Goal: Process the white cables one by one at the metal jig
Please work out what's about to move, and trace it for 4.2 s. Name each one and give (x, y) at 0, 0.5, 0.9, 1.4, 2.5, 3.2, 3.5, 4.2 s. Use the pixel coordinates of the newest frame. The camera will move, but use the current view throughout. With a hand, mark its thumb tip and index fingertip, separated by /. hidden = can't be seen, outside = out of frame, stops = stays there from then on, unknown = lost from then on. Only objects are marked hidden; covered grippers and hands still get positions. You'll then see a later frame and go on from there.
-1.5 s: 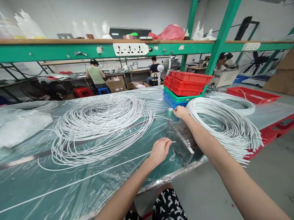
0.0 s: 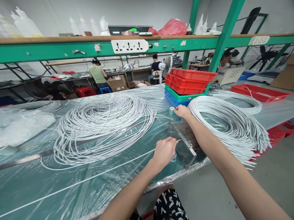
white cable: (80, 182) (78, 180) (78, 178) (78, 177) (78, 177) (78, 177) (78, 177) (87, 178)

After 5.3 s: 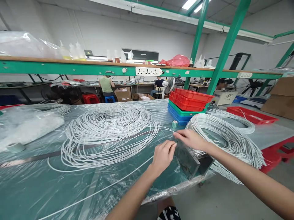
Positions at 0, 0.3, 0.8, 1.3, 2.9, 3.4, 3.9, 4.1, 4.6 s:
white cable: (96, 193) (60, 216) (109, 163) (117, 153) hidden hidden hidden hidden hidden
white cable: hidden hidden hidden hidden hidden hidden (31, 206) (82, 180) (115, 164)
left hand: (175, 144)/(177, 145) (170, 148)/(170, 150) (92, 170)/(89, 179) (57, 154)/(56, 160) unknown
right hand: (173, 133)/(179, 140) (163, 140)/(173, 151) (182, 117)/(187, 121) (167, 117)/(170, 120) unknown

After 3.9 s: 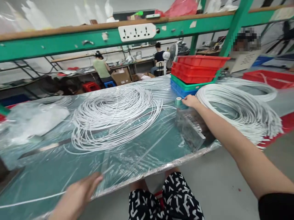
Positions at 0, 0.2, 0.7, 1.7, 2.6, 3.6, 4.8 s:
white cable: (36, 194) (81, 167) (115, 148) (143, 139) (139, 140) (138, 141) (140, 141)

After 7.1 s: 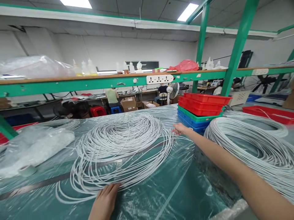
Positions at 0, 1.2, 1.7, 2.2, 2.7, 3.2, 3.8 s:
white cable: hidden hidden hidden outside (143, 195) (174, 171) (176, 171)
left hand: (111, 195)/(119, 187) outside outside outside (207, 168)/(206, 173) (210, 161)/(210, 168) (211, 163)/(211, 170)
right hand: (171, 126)/(172, 127) (199, 135)/(200, 137) unknown

